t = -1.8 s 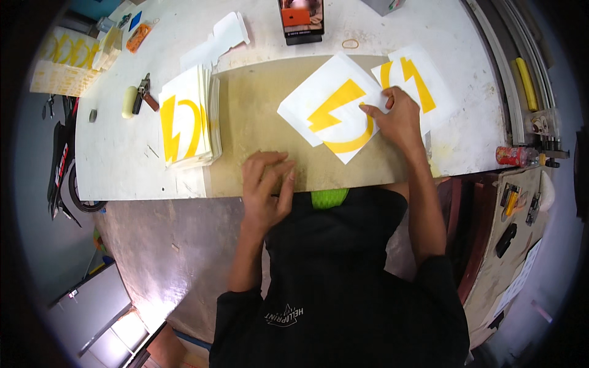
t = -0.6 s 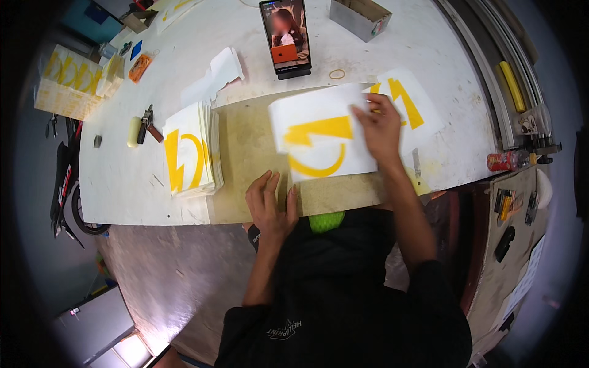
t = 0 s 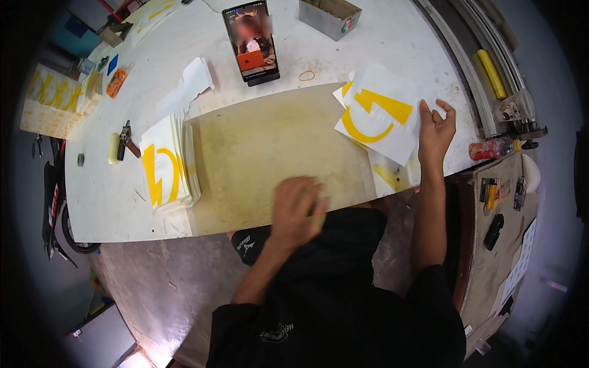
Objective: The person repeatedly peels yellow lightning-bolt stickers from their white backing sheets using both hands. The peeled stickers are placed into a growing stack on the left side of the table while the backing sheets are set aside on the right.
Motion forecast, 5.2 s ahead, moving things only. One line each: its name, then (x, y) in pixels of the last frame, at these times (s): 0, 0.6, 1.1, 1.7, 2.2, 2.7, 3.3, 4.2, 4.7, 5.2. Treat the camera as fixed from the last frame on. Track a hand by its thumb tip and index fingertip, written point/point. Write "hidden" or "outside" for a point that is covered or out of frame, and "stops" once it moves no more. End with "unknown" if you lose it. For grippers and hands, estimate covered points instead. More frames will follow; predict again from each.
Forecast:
white sticker sheet with yellow lightning logo: (379, 114) (399, 113) (361, 161) (289, 192) (295, 190) (297, 189) (290, 163) (290, 151) (286, 153) (289, 159)
left hand: (321, 200)/(319, 185) (384, 156)/(378, 130) (295, 156)/(320, 141) (240, 190)/(258, 184) (251, 188)/(260, 181) (266, 190)/(259, 180) (241, 170)/(267, 155) (274, 185)/(243, 152) (290, 192)/(290, 175) (293, 203)/(294, 186)
right hand: (423, 104)/(431, 98) (447, 93)/(441, 76) (418, 149)/(425, 125) (332, 178)/(336, 177) (347, 183)/(345, 177) (332, 163)/(320, 171) (329, 176)/(321, 146) (322, 164)/(324, 157) (322, 181)/(324, 162) (310, 204)/(307, 189)

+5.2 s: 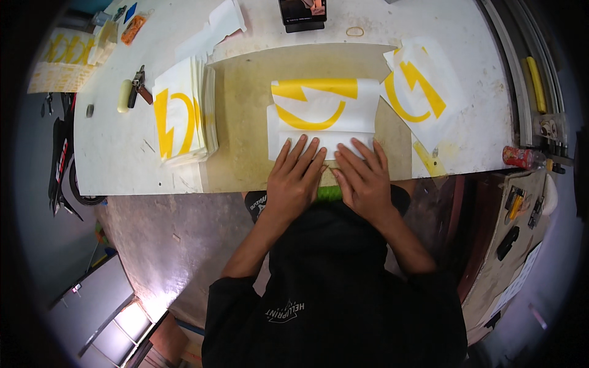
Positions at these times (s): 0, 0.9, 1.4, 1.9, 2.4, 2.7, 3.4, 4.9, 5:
white sticker sheet with yellow lightning logo: (323, 119) (321, 118) (323, 121) (320, 111) (319, 109) (320, 110) (318, 111) (318, 131) (318, 133)
left hand: (320, 168)/(325, 149) (294, 184)/(290, 156) (295, 169)/(289, 156) (307, 158)/(298, 130) (309, 157)/(290, 124) (305, 156)/(290, 123) (291, 167)/(271, 80) (300, 172)/(300, 154) (300, 173)/(301, 155)
right hand: (338, 172)/(338, 155) (309, 184)/(306, 161) (373, 132)/(382, 92) (341, 116)/(342, 96) (299, 123)/(290, 95) (298, 114)/(285, 89) (326, 93)/(339, 59) (341, 174)/(339, 150) (341, 175)/(339, 151)

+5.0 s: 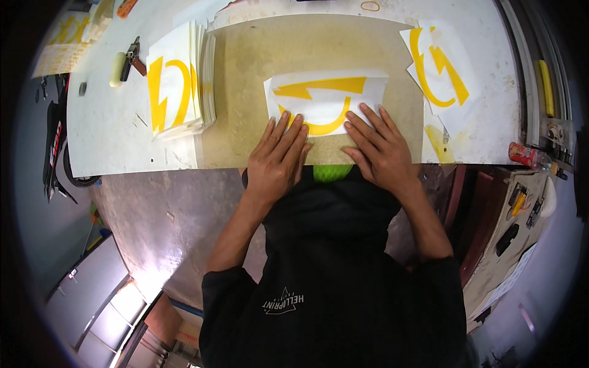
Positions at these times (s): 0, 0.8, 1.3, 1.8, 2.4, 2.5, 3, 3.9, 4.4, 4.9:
left hand: (304, 145)/(305, 126) (290, 151)/(292, 129) (334, 160)/(320, 125) (330, 136)/(324, 116) (323, 124)/(301, 82) (323, 124)/(301, 81) (287, 119)/(287, 89) (292, 122)/(292, 92) (295, 125)/(287, 86) (297, 129)/(292, 81)
right hand: (347, 150)/(347, 125) (324, 150)/(323, 123) (369, 144)/(375, 115) (323, 74)/(323, 68) (318, 115)/(320, 80) (343, 111)/(347, 77) unknown

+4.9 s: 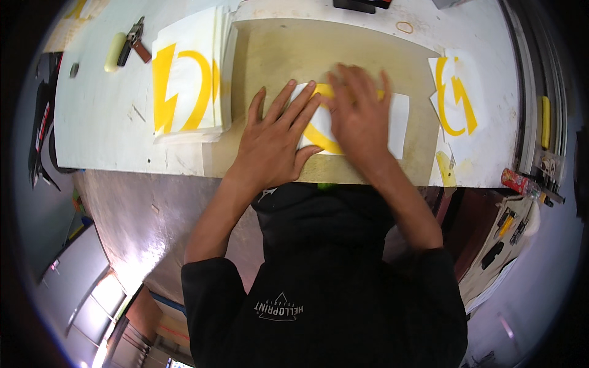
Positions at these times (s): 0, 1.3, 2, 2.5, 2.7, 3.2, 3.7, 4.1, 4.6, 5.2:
white sticker sheet with yellow lightning logo: (345, 121) (345, 120) (352, 119) (354, 120) (350, 120) (350, 120) (348, 122) (347, 121) (346, 120) (361, 104)
translucent yellow plastic squeegee: (446, 169) (446, 169) (442, 167) (355, 133) (359, 130) (327, 110) (402, 132) (407, 150) (387, 136) (430, 147)
right hand: (319, 104)/(328, 82) (348, 181)/(364, 145) (445, 175)/(454, 173) (362, 160)/(371, 140) (360, 156)/(371, 136) (333, 120)/(342, 100) (394, 128)/(403, 117) (398, 163)/(409, 149) (385, 157)/(391, 145) (428, 160)/(432, 153)

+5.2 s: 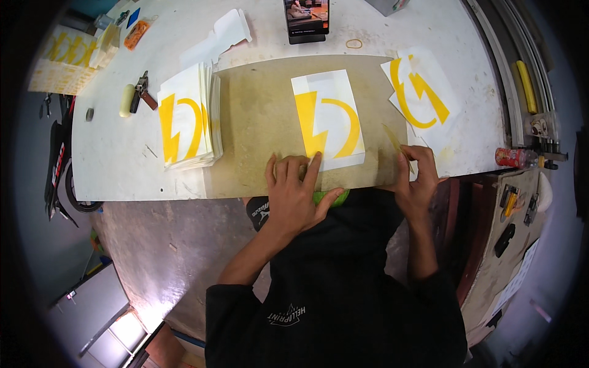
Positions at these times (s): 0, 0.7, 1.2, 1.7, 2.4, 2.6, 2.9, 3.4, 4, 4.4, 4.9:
white sticker sheet with yellow lightning logo: (328, 120) (328, 121) (331, 135) (332, 139) (330, 128) (330, 130) (332, 135) stops
translucent yellow plastic squeegee: (394, 141) (330, 122) (338, 206) (334, 183) (350, 182) (375, 171) (343, 149) (331, 155) (313, 113) (329, 101) (353, 86)
left hand: (333, 185)/(314, 151) (314, 120)/(313, 97) (324, 147)/(318, 113) (325, 159)/(329, 134) (330, 163)/(325, 126) (329, 167)/(325, 125) (331, 171)/(312, 107) (332, 174)/(294, 115) (331, 175)/(295, 116) (330, 175)/(313, 124) (328, 172)/(314, 117)
right hand: (400, 156)/(401, 147) (362, 140)/(349, 133) (364, 218)/(354, 206) (361, 187)/(345, 172) (355, 198)/(356, 184) (382, 187)/(382, 173) (366, 151)/(356, 135) (358, 158)/(341, 143) (328, 115)/(315, 101) (347, 106)/(340, 92) (359, 87)/(356, 74)

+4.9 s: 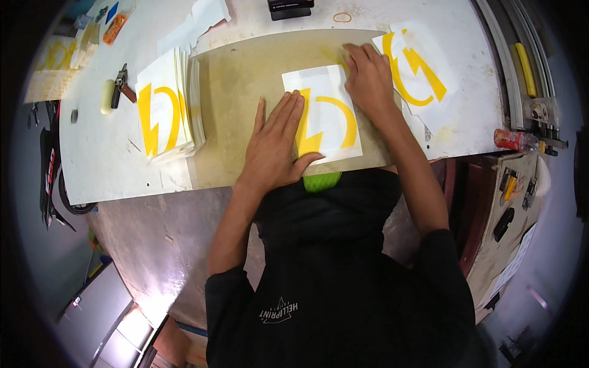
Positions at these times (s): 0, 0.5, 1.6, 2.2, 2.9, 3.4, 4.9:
white sticker sheet with yellow lightning logo: (322, 114) (318, 112) (161, 111) stops
white sticker sheet with yellow lightning logo: (419, 72) (419, 72) (419, 72) (419, 72) (423, 80) (315, 138) (320, 153)
translucent yellow plastic squeegee: (342, 61) hidden hidden (458, 122) (462, 133) stops
left hand: (319, 154)/(301, 96) (333, 164)/(332, 141) (173, 164)/(181, 149) (370, 312)/(373, 308) (331, 218)/(336, 197) (281, 146)/(291, 139) (268, 133)/(284, 130)
right hand: (349, 63)/(345, 49) (396, 104)/(397, 90) (398, 113)/(401, 100) (460, 131)/(466, 126) (419, 113)/(418, 104) (359, 157)/(362, 138) (366, 150)/(345, 131)

